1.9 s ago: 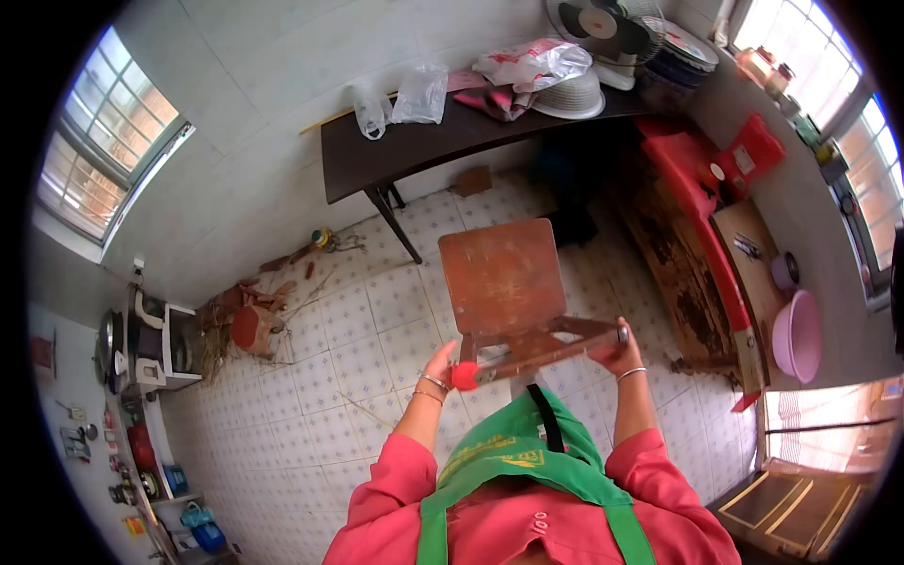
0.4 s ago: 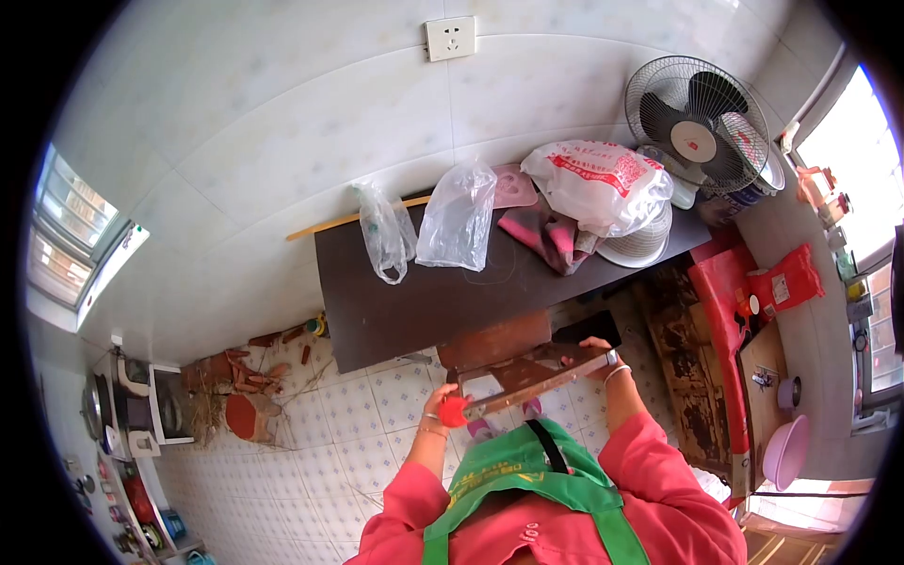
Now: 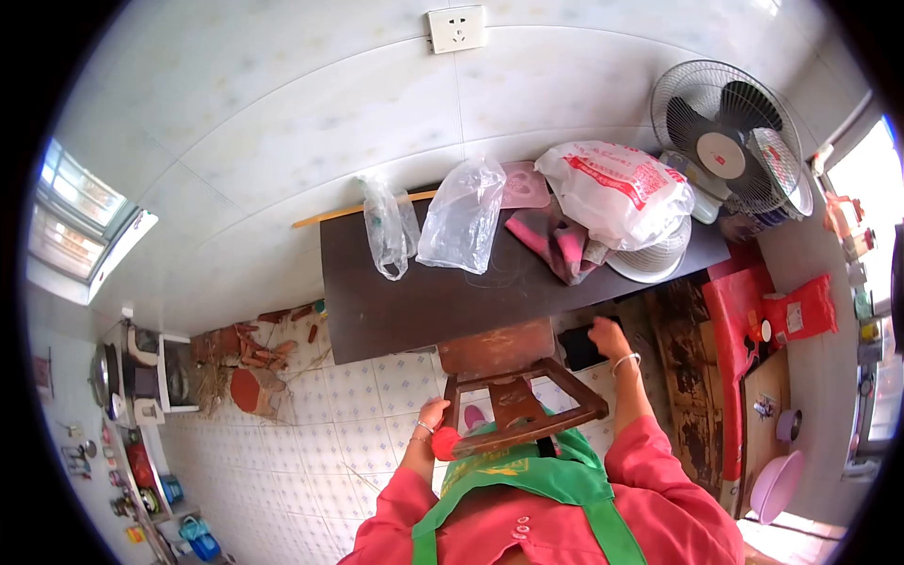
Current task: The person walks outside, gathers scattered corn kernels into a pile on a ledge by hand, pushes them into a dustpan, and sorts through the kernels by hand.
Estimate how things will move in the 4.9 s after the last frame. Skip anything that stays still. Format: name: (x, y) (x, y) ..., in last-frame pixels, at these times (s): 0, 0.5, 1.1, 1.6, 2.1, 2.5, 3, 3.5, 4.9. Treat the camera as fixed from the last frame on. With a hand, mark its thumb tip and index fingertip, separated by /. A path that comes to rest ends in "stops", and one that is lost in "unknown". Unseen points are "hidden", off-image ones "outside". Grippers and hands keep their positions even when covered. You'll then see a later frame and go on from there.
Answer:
left hand: (447, 405)/(447, 402) (445, 341)/(445, 335) (396, 388)/(396, 381) (338, 409)/(348, 406) (352, 513)/(362, 517) outside outside outside outside
right hand: (586, 336)/(588, 323) (504, 239)/(509, 220) (448, 267)/(437, 234) (385, 289)/(381, 273) (347, 368)/(342, 368) (291, 563)/outside outside outside unknown

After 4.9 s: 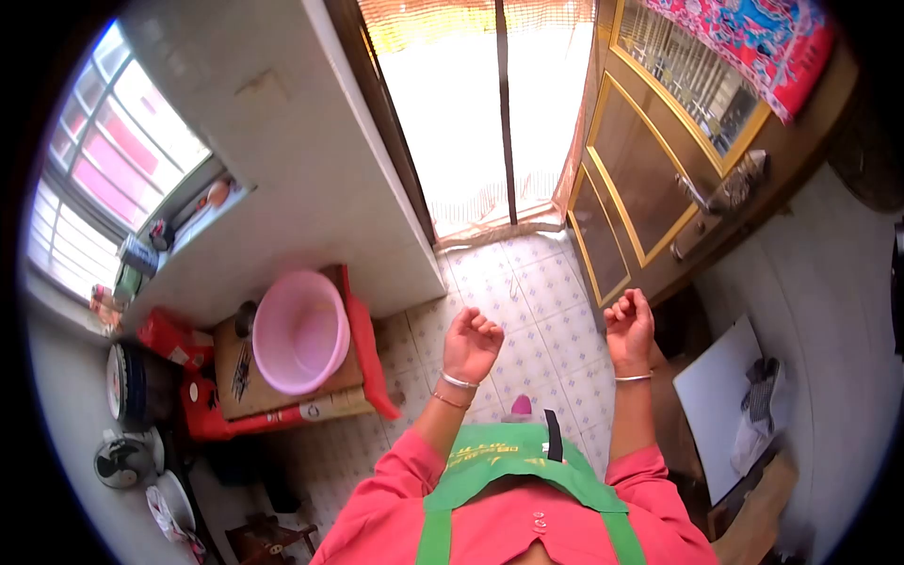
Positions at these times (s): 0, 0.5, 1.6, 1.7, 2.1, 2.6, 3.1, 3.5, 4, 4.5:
brown mesh door curtain: (483, 113) (483, 113) (431, 5) (423, 21) (423, 9) (442, 6) (442, 223) stops
left hand: (468, 308)/(471, 316) (460, 154)/(463, 155) outside outside (391, 5)/(391, 2) (400, 25)/(399, 24) (375, 47)/(376, 44) (368, 53)/(368, 50) (375, 63)/(376, 60) (328, 91)/(329, 88)
right hand: (638, 292)/(631, 294) (566, 115)/(561, 116) (513, 2)/(505, 3) (528, 5)/(521, 4) outside outside (437, 9)/(432, 10) (408, 23)/(404, 24) (409, 38)/(406, 40) (352, 65)/(349, 67)

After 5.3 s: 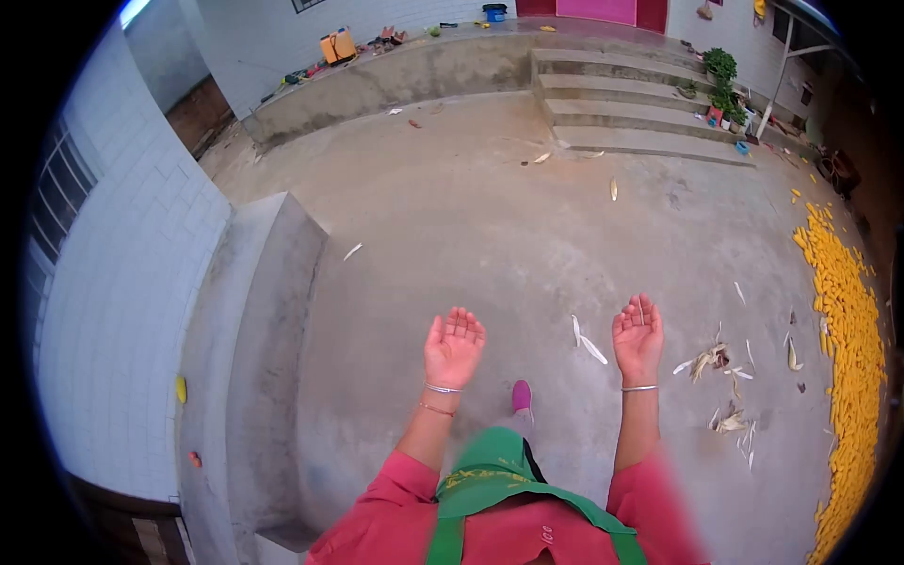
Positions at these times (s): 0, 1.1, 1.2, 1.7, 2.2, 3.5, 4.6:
left hand: (438, 316)/(452, 311) (612, 66)/(617, 65) (609, 63)/(614, 62) (646, 49)/(649, 49) (632, 37)/(635, 37) (628, 7)/(629, 6) (599, 0)/outside
right hand: (654, 306)/(643, 296) (671, 78)/(667, 76) (667, 72)/(663, 70) (689, 67)/(687, 66) (663, 45)/(660, 44) (650, 14)/(648, 13) (613, 3)/(611, 3)

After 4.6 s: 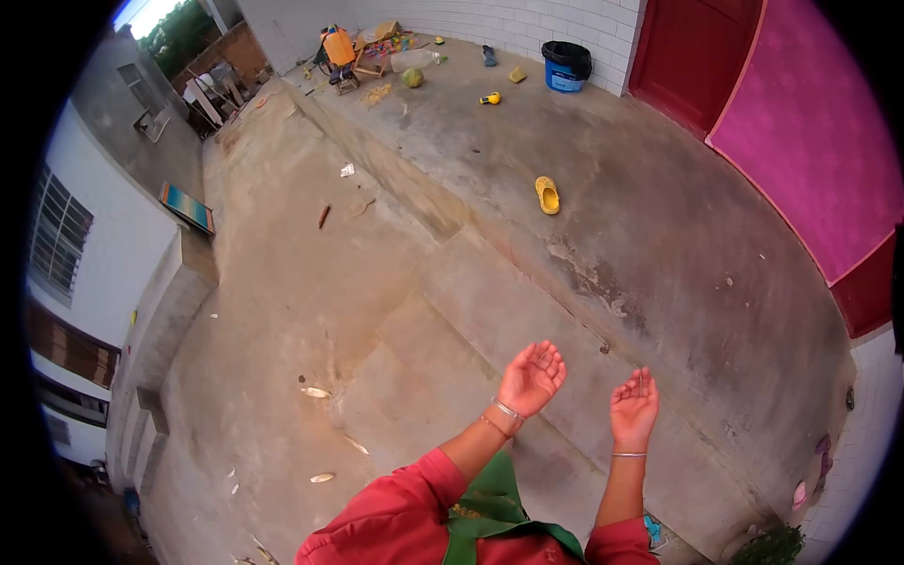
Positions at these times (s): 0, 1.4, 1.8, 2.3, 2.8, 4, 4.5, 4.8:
left hand: (534, 345)/(545, 344) (314, 247)/(317, 240) (236, 254)/(236, 247) (241, 185)/(242, 182) (233, 195)/(234, 193) (253, 120)/(254, 118) (267, 94)/(268, 93) (264, 91)/(264, 90)
right hand: (653, 379)/(646, 371) (464, 175)/(453, 175) (336, 176)/(330, 179) (295, 137)/(291, 139) (266, 160)/(264, 161) (270, 100)/(270, 100) (282, 79)/(282, 79) (275, 77)/(275, 77)

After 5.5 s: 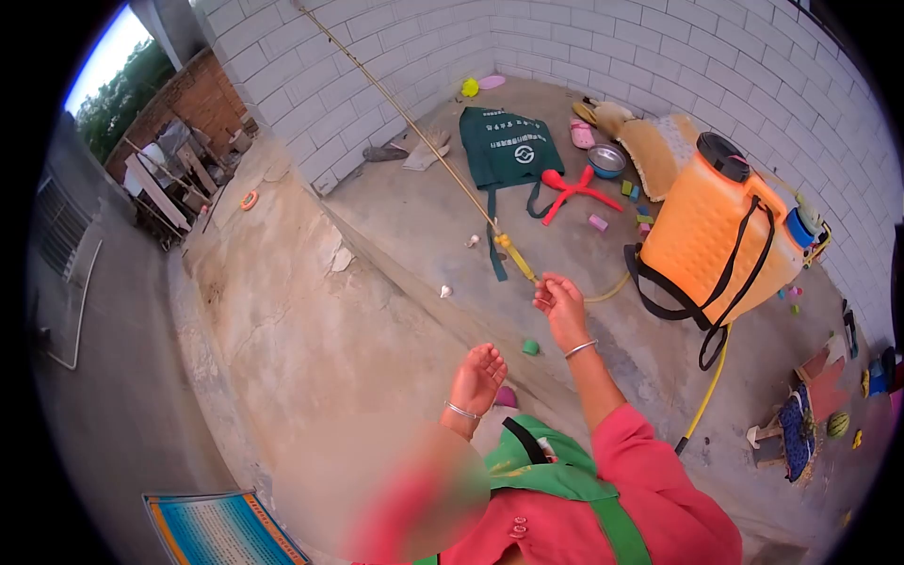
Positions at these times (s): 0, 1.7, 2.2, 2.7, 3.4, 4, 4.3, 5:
orange backpack sprayer with wand: (723, 240) (726, 254) (720, 263) (700, 259) (584, 201) (465, 152) (438, 138) (420, 123)
left hand: (484, 348)/(488, 345) (672, 150)/(675, 150) (685, 166)/(688, 160) (649, 167)/(650, 156) (472, 123)/(477, 114) (372, 102)/(377, 96) (356, 103)/(357, 96) (346, 90)/(348, 87)
right hand: (550, 282)/(545, 277) (770, 311)/(770, 309) unknown

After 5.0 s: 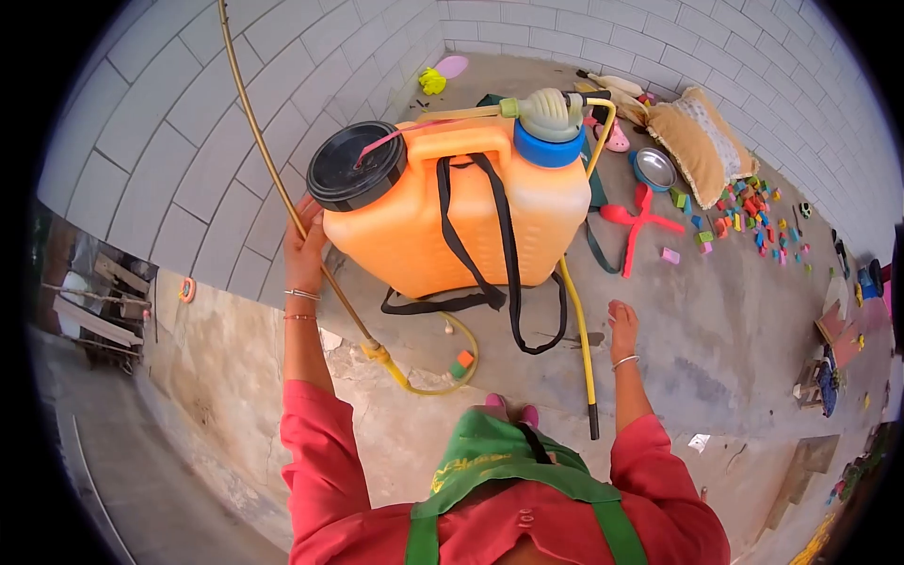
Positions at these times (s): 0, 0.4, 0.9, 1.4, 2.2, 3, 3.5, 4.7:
orange backpack sprayer with wand: (455, 205) (431, 198) (436, 181) (430, 173) (455, 191) (438, 190) (415, 181) (531, 306)
left hand: (320, 214)/(312, 195) (322, 140)/(326, 126) (362, 102)/(365, 101) (347, 55)/(348, 54) (372, 96)/(371, 95) (363, 271)/(359, 250) (335, 231)/(338, 218) (634, 455)/(637, 453)
right hand: (619, 304)/(612, 301) (608, 344)/(604, 341) (607, 384)/(605, 379) (607, 382)/(605, 375) (590, 373)/(587, 369) (577, 260)/(569, 250) (521, 262)/(519, 251) (689, 472)/(688, 463)

